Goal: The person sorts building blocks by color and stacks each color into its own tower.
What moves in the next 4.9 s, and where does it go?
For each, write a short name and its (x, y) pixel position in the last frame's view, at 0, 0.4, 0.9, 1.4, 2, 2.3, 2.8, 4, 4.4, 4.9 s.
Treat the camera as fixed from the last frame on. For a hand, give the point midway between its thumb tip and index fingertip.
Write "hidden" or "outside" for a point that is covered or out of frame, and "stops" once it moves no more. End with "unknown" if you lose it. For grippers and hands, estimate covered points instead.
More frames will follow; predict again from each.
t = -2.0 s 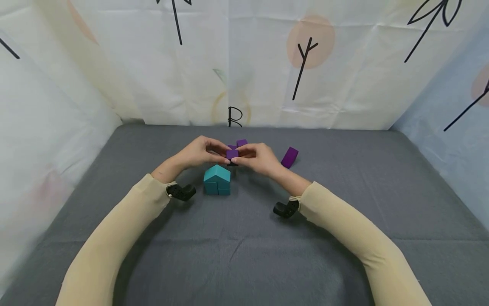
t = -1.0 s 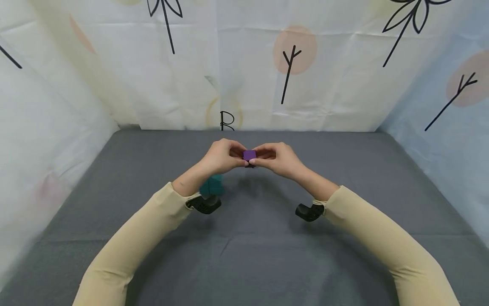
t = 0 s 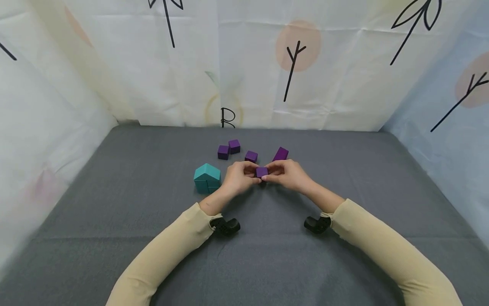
purple cube block: (251, 156) (251, 156) (251, 156) (251, 156) (249, 158) (250, 157) (250, 157) (263, 158) (267, 161) (272, 166)
right hand: (263, 175) (262, 176) (262, 176) (261, 163) (252, 155) (249, 156) (249, 156) (264, 156) (269, 160) (274, 167)

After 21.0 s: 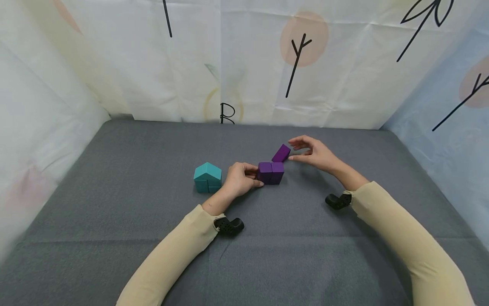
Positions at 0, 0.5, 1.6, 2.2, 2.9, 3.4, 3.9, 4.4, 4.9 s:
purple triangular block: (281, 153) (281, 154) (281, 155) (282, 155) (287, 148) (283, 149) (281, 150) (275, 157) (271, 162)
right hand: (289, 150) (283, 150) (281, 158) (282, 157) (282, 150) (279, 150) (276, 152) (270, 161) (267, 165)

